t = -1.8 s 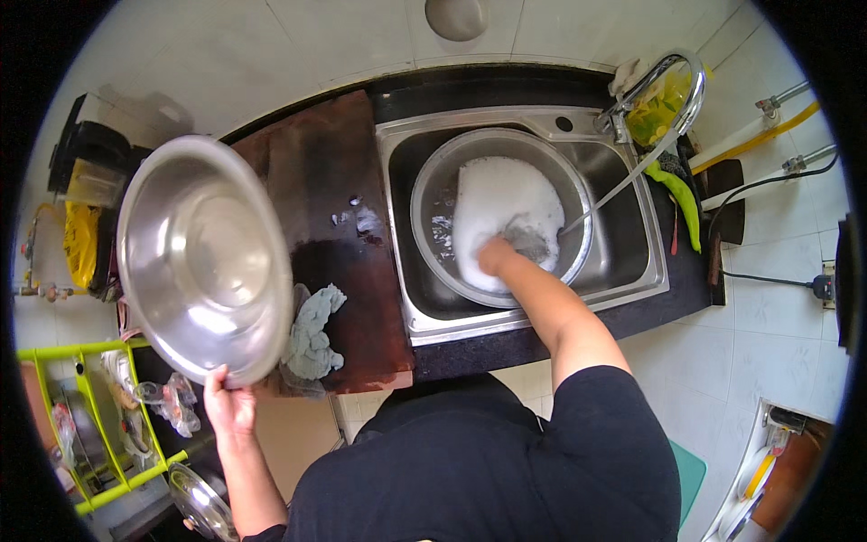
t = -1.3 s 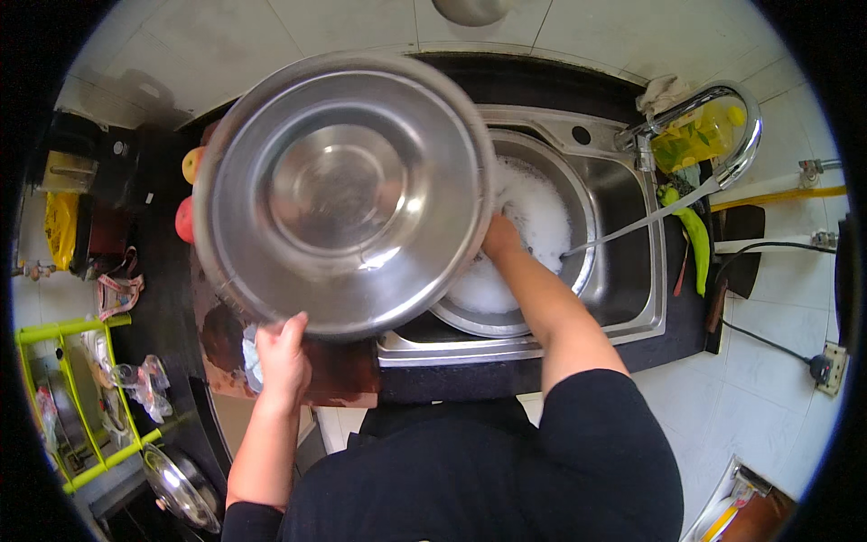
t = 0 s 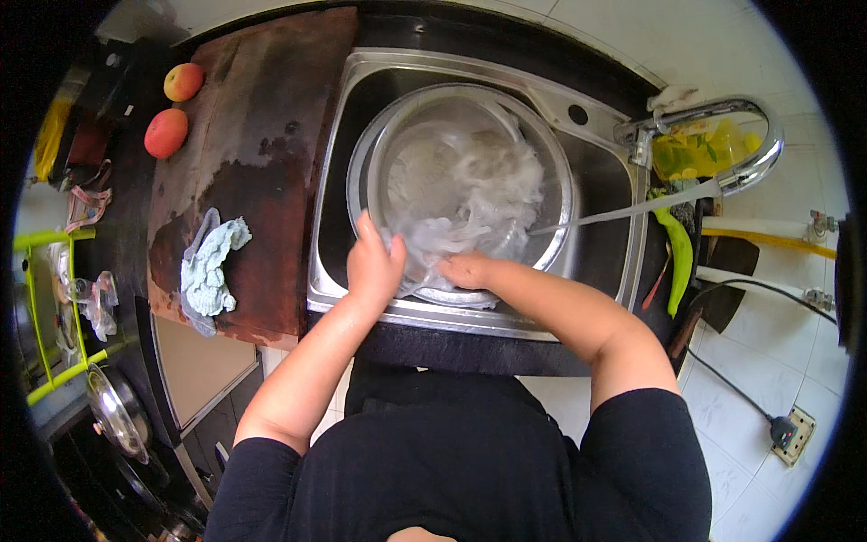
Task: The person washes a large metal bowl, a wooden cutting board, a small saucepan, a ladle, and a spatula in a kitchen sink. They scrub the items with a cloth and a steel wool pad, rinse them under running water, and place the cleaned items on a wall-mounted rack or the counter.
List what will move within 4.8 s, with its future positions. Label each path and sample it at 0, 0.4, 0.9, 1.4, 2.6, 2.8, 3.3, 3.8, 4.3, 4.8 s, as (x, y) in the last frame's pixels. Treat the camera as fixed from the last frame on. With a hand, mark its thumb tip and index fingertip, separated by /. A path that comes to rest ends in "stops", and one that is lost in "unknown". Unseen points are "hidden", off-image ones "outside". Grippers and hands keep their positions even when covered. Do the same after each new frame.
shiny stainless steel bowl: (458, 187) (455, 194) (449, 188) (442, 191) (453, 186) (458, 186) (439, 197) (453, 190) (458, 200) (462, 208)
steel wool pad: hidden hidden (433, 246) (455, 243) (480, 134) (472, 166) (453, 242) (483, 218) (513, 193) (502, 259)
left hand: (396, 234)/(367, 203) (403, 246)/(376, 223) (392, 234)/(371, 219) (376, 214)/(361, 202) (381, 217)/(368, 179) (391, 217)/(368, 186) (365, 200)/(347, 180) (392, 234)/(360, 198) (455, 290)/(433, 252) (437, 315)/(418, 283)
right hand: (441, 271)/(440, 254) (436, 268)/(429, 247) (436, 264)/(431, 239) (457, 258)/(450, 237) (475, 160)/(465, 126) (462, 235)/(456, 213) (456, 259)/(449, 244) (399, 161)/(412, 143) (511, 220)/(510, 212) (515, 299)/(499, 260)

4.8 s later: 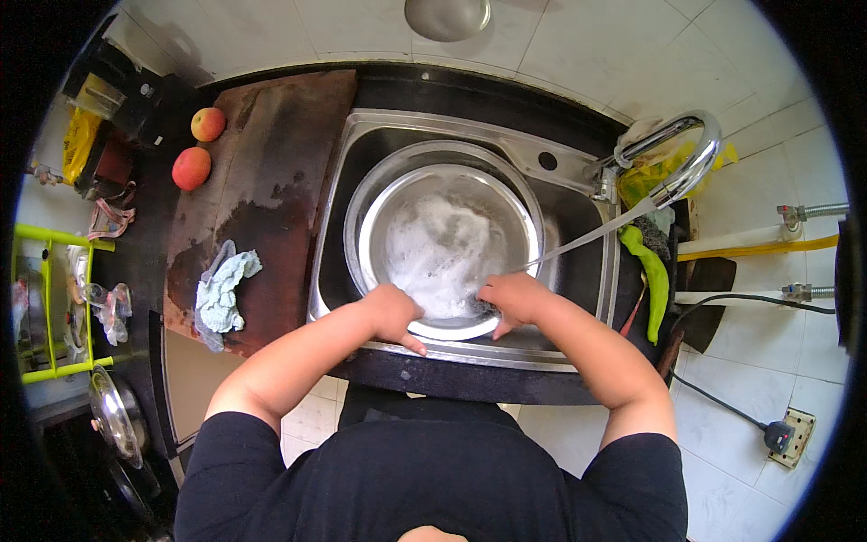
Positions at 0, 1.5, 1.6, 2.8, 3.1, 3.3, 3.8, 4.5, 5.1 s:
shiny stainless steel bowl: (448, 252) (449, 217) (449, 216) (450, 219) (499, 237) (511, 247) (531, 234) (552, 224) (563, 230)
steel wool pad: (486, 298) (426, 272) (426, 272) hidden hidden hidden hidden hidden hidden
left hand: (424, 347)/(409, 319) (391, 215)/(402, 229) (393, 214)/(403, 230) (356, 238)/(388, 231) (415, 240)/(436, 240) (433, 244)/(455, 247) (455, 236)/(479, 235) (454, 217)/(487, 212) (466, 205)/(487, 202)
right hand: (497, 333)/(482, 298) (430, 209)/(430, 201) (408, 232)/(409, 224) (550, 220)/(523, 217) (592, 239)/(567, 232) (608, 252)/(574, 241) (634, 249)/(604, 236) (649, 241)/(619, 230) (646, 274)/(625, 262)

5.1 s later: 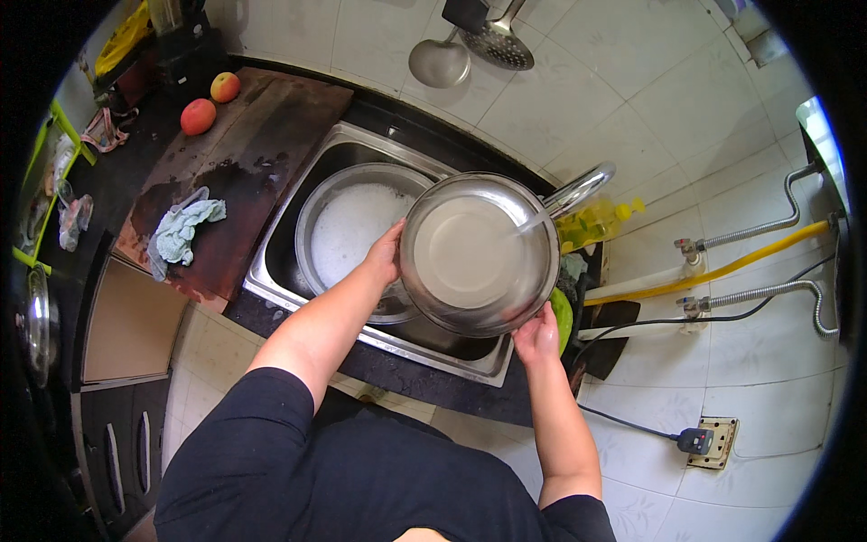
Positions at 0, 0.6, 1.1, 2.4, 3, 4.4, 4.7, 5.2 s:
shiny stainless steel bowl: (478, 253) (496, 262) (481, 260) (452, 306) (406, 289) (417, 200) (436, 208) (443, 223)
left hand: (402, 219)/(420, 222) (423, 234)/(427, 232) (410, 230)/(419, 232) (377, 263)/(381, 269) (346, 230)/(350, 235) (342, 233)/(336, 223) (432, 298)/(435, 277) (439, 290)/(435, 277)
right hand: (547, 301)/(528, 290) (568, 308)/(546, 296) (552, 298)/(533, 287) (495, 357)/(491, 349) (466, 337)/(454, 338) (461, 258)/(456, 256) (478, 265)/(483, 249) (480, 274)/(484, 257)

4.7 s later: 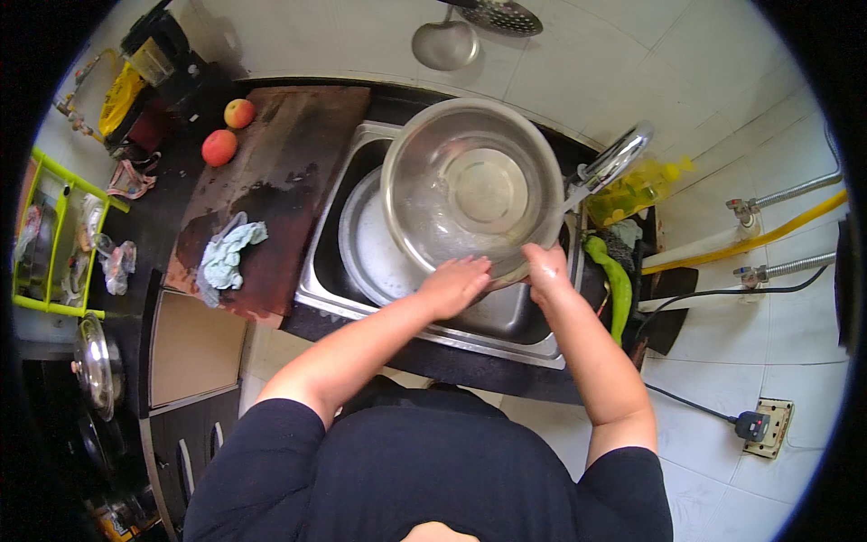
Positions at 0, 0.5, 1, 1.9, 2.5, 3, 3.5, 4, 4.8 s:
shiny stainless steel bowl: (473, 192) (490, 207) (457, 241) (459, 206) (405, 222) (230, 182) (146, 217) (154, 210) (155, 205)
left hand: (482, 285)/(483, 263) (489, 275)/(484, 261) (382, 209)/(365, 191) (416, 246)/(401, 242) (391, 297)/(387, 303) (208, 227)/(197, 232) (141, 257)/(138, 263) (152, 259)/(159, 258) (343, 259)/(336, 235)
right hand: (525, 246)/(528, 228) (528, 254)/(531, 235) (513, 280)/(508, 279) (469, 222)/(455, 225) (459, 212)/(441, 213) (441, 193)/(434, 185) (265, 250)/(274, 232) (359, 243)/(362, 223) (377, 284)/(381, 266)

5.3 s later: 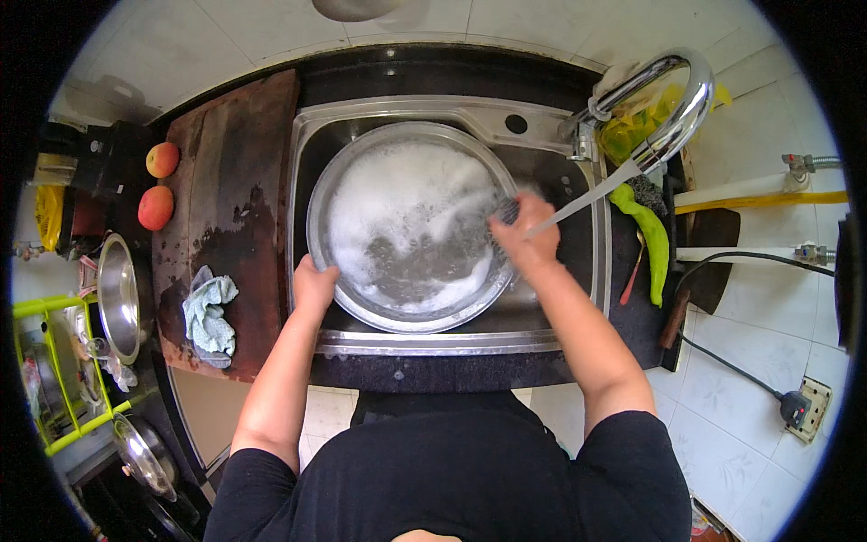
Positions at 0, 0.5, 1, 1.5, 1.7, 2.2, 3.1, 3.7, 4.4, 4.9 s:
large grey basin: (413, 226) (415, 231) (431, 233) (392, 201) (391, 224) (398, 217) (419, 231) (434, 238) stops
steel wool pad: (505, 211) (505, 223) (456, 231) (405, 242) (427, 241) (488, 240) (423, 291) (410, 290) (467, 255) (471, 217)
left hand: (334, 267)/(327, 257) (334, 239)/(328, 239) (361, 212)/(352, 220) (423, 323)/(415, 334) (421, 374)/(419, 400) (314, 244)/(296, 257) (359, 290)/(326, 251) (371, 295)/(337, 246) (363, 295)/(329, 248) (365, 296)/(330, 248)
right hand: (494, 224)/(517, 204) (495, 231)/(508, 215) (484, 247)/(483, 243) (395, 224)/(389, 222) (385, 211)/(376, 194) (480, 218)/(483, 207) (429, 298)/(421, 283) (404, 298)/(412, 282) (452, 291)/(458, 248) (478, 233)/(465, 205)

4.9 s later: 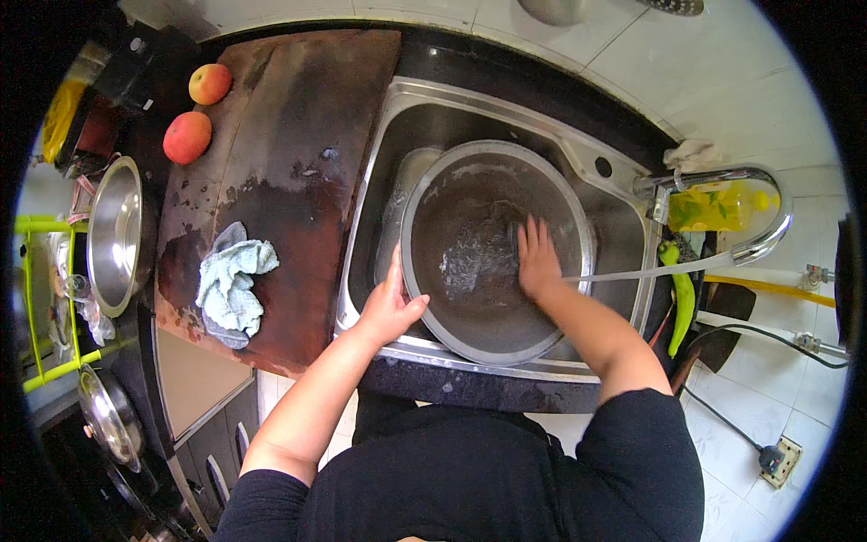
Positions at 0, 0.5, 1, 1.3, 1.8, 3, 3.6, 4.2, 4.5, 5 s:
steel wool pad: (526, 238) (512, 254) (499, 269) (471, 198) (542, 202) (481, 152) (510, 233) (554, 190) (477, 283) (532, 266)
left hand: (425, 299)/(396, 239) (428, 300)/(400, 240) (427, 300)/(398, 241) (427, 300)/(397, 242) (430, 296)/(399, 237) (417, 289)/(399, 240) (417, 290)/(400, 240) (417, 287)/(402, 238) (418, 288)/(401, 239) (413, 281)/(401, 238)
right hand: (528, 255)/(523, 225) (508, 194)/(523, 181) (503, 282)/(495, 257) (447, 220)/(465, 193) (550, 228)/(530, 212) (461, 177)/(489, 140) (496, 252)/(502, 217) (546, 222)/(535, 192) (477, 311)/(467, 275) (530, 286)/(517, 265)

